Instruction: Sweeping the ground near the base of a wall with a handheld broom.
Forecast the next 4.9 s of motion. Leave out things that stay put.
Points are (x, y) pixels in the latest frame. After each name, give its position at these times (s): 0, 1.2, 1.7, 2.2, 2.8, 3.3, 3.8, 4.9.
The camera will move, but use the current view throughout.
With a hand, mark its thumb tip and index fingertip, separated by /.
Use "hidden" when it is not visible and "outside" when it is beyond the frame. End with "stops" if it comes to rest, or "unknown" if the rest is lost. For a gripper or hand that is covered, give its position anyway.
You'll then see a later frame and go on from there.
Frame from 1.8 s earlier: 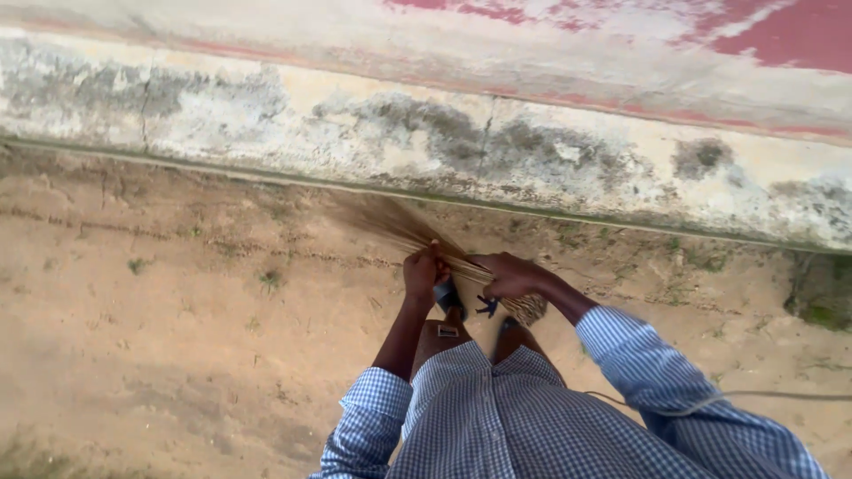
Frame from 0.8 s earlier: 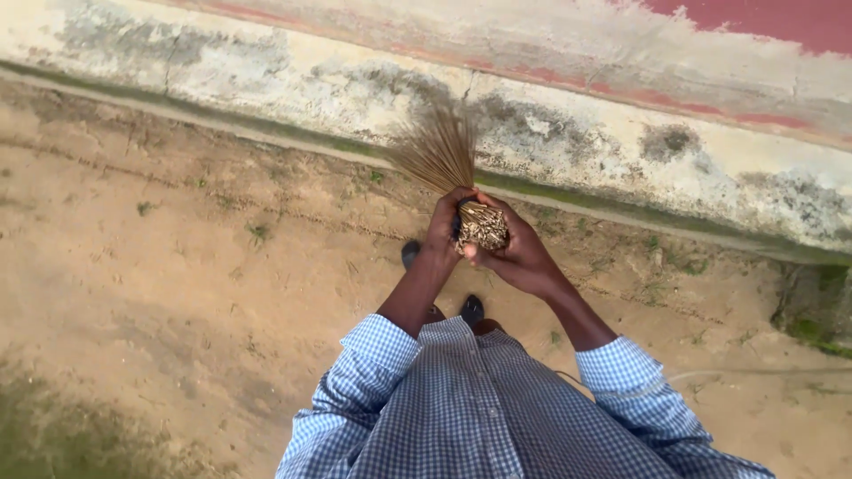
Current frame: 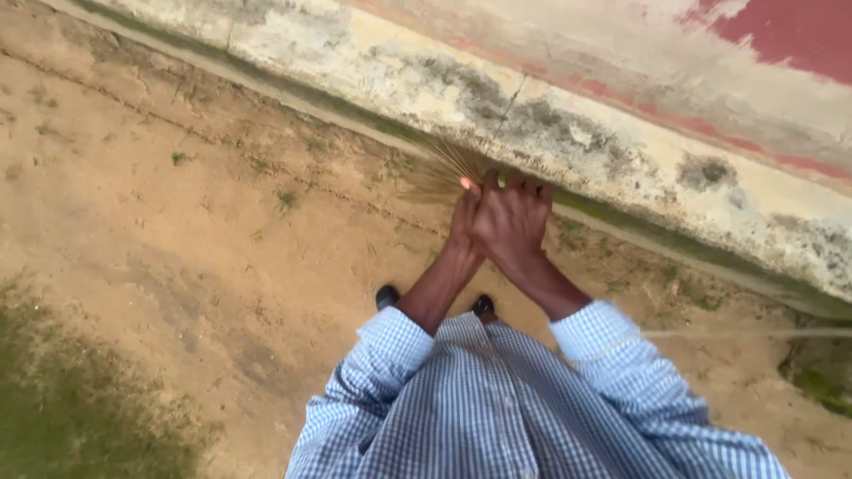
brown stick hand broom: (459, 178) (429, 160) (434, 162) (430, 160) (427, 166) (410, 157) (361, 134) (478, 111)
left hand: (474, 185)/(502, 186) (454, 174)/(468, 174) (439, 173)/(459, 168) (446, 175)/(461, 170) (445, 185)/(450, 188) (432, 180)/(447, 180) (385, 172)/(402, 173) (407, 129)/(411, 126)
right hand: (471, 189)/(496, 172) (472, 157)/(451, 174) (445, 165)/(434, 183) (448, 159)/(443, 162) (453, 153)/(431, 187) (419, 167)/(421, 179) (346, 149)/(364, 166) (447, 133)/(451, 135)

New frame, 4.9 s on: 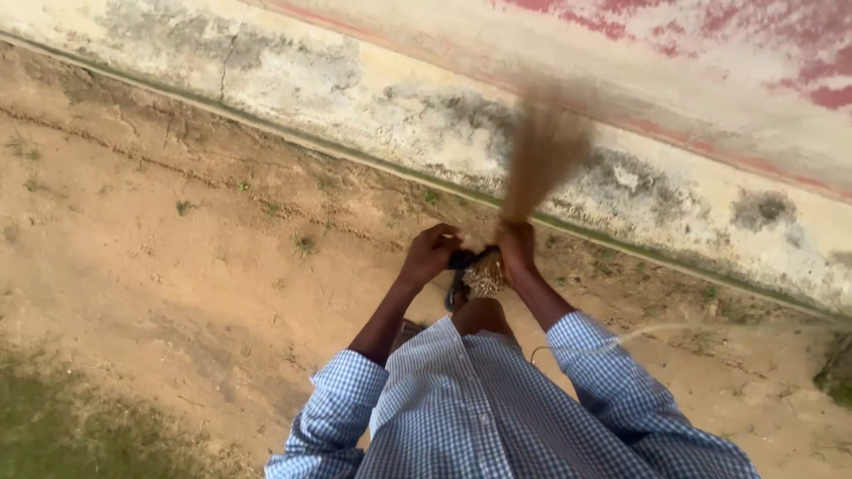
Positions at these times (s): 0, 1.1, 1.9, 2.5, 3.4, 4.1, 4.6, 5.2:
brown stick hand broom: (526, 193) (496, 149) (367, 129) (370, 151) (411, 172) (321, 172) (296, 166) (415, 136)
left hand: (456, 241)/(459, 231) (417, 180)/(422, 178) (332, 158)/(339, 159) (316, 162)/(322, 161) (336, 203)/(342, 201) (274, 171)/(279, 171) (234, 168)/(243, 170) (239, 152)/(248, 154)
right hand: (493, 220)/(496, 217) (471, 173)/(472, 180) (364, 168)/(376, 145) (374, 197)/(383, 170) (405, 242)/(423, 192) (335, 232)/(346, 188) (293, 222)/(318, 191) (392, 153)/(389, 162)

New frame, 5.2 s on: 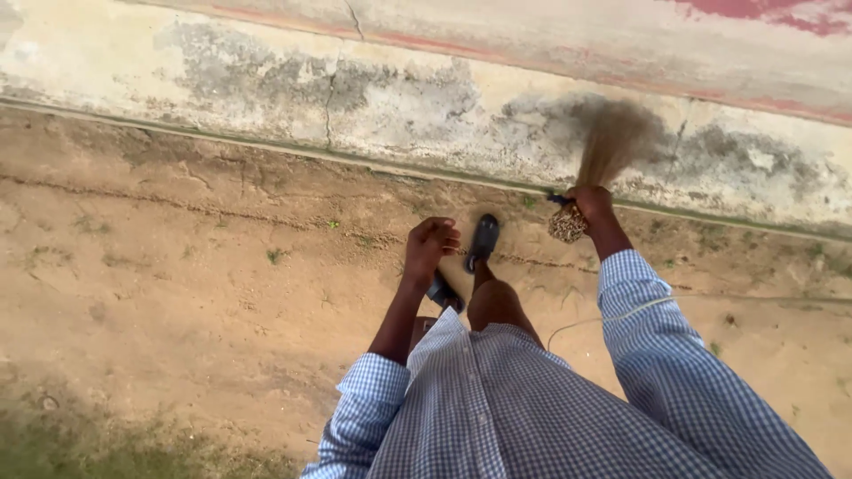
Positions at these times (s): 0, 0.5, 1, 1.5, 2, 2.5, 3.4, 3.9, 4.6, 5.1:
brown stick hand broom: (595, 170) (518, 157) (493, 147) (491, 149) (499, 171) (381, 139) (370, 150) (318, 122) (369, 118) (373, 159)
left hand: (448, 225)/(453, 224) (466, 165)/(472, 164) (478, 152)/(482, 157) (408, 158)/(414, 160) (397, 194)/(403, 194) (404, 185)/(413, 194) (362, 184)/(364, 185) (326, 142)/(330, 146) (363, 150)/(385, 160) (353, 210)/(383, 201)
right hand: (566, 189)/(564, 199) (528, 202)/(528, 177) (510, 193)/(501, 168) (483, 185)/(488, 185) (464, 208)/(482, 206) (392, 213)/(390, 188) (433, 187)/(440, 181) (429, 178)/(435, 171) (358, 147)/(365, 144) (414, 188)/(393, 157)

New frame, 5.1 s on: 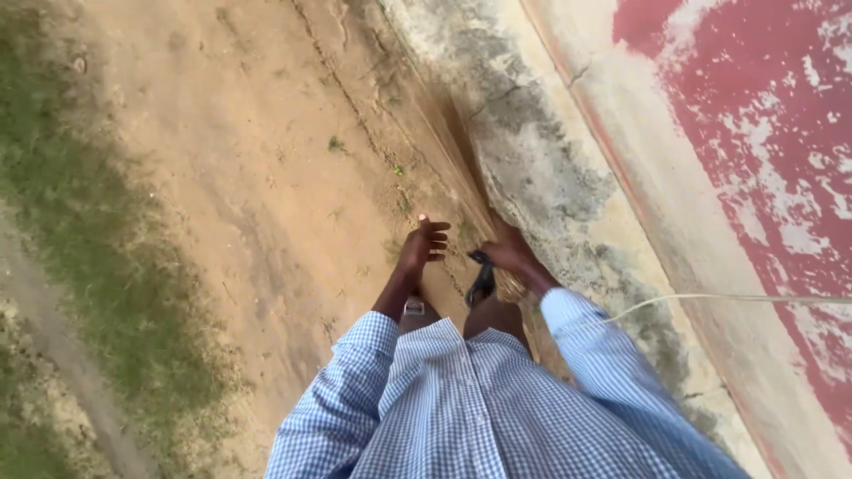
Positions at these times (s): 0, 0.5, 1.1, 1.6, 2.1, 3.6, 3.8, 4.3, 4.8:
brown stick hand broom: (475, 197) (478, 190) (521, 163) (476, 118) (459, 54) (428, 131) (484, 93) (466, 138) (481, 92)
left hand: (423, 215)/(449, 228) (418, 215)/(451, 222) (429, 193)/(459, 201) (438, 120)/(459, 134) (413, 74)/(432, 93) (406, 110)/(426, 122) (410, 144)/(430, 150) (411, 177)/(431, 185) (395, 155)/(415, 160)
right hand: (479, 250)/(490, 209) (503, 254)/(505, 212) (506, 214)/(518, 184) (493, 175)/(496, 140) (461, 125)/(478, 79) (458, 164)/(458, 131) (491, 163)/(501, 121) (497, 200)/(493, 155) (481, 157)/(488, 114)

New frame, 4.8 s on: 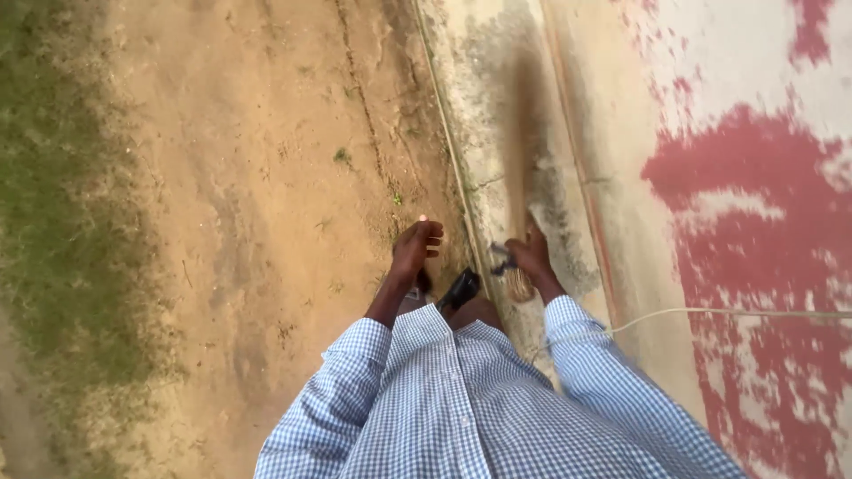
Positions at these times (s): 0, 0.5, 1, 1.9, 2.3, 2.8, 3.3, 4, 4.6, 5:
brown stick hand broom: (518, 180) (529, 128) (515, 85) (479, 25) (476, 14) (484, 51) (500, 81) (477, 59) (490, 47) (451, 2)
left hand: (423, 219)/(440, 226) (438, 142)/(450, 156) (432, 104)/(437, 119) (453, 44)/(452, 64) (440, 14)/(438, 39) (433, 34)/(432, 55) (422, 72)/(424, 90) (428, 64)/(431, 83) (409, 51)/(414, 70) (401, 22)/(407, 44)
right hand: (502, 240)/(518, 200) (502, 182)/(516, 159) (483, 116)/(497, 106) (457, 65)/(481, 48) (441, 50)/(477, 35) (456, 92)/(483, 89) (478, 132)/(500, 110) (480, 120)/(495, 84) (462, 101)/(488, 74) (446, 67)/(464, 29)

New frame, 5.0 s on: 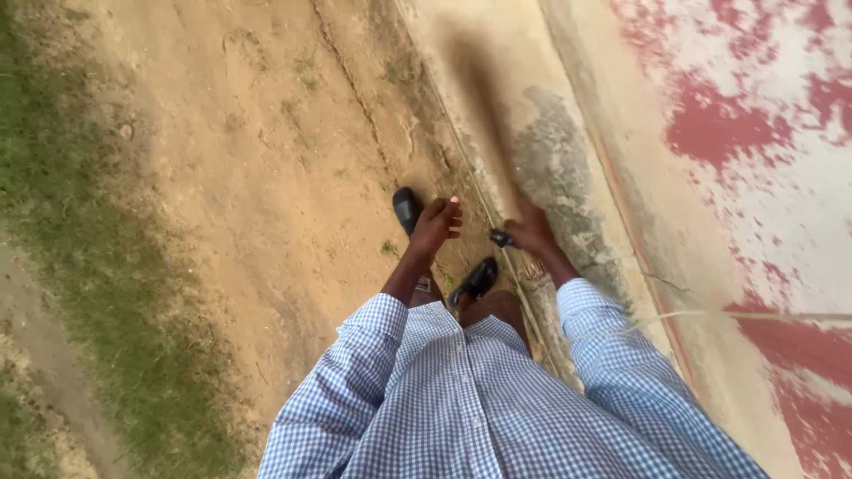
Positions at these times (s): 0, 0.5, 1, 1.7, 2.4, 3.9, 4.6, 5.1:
brown stick hand broom: (499, 160) (461, 117) (434, 71) (503, 59) (456, 45) outside (378, 6) (346, 16)
left hand: (457, 198)/(462, 207) (432, 138)/(436, 151) (414, 88)/(420, 105) (412, 79)/(421, 88) (418, 47)/(424, 62) (371, 0)/(380, 18) (354, 15)/(365, 33) (366, 22)/(380, 47)
right hand: (504, 224)/(514, 180) (474, 185)/(483, 139) (446, 139)/(458, 93) (474, 118)/(500, 87) (461, 96)/(474, 59) (418, 47)/(448, 22) (381, 51)/(393, 26) (359, 65)/(371, 25)

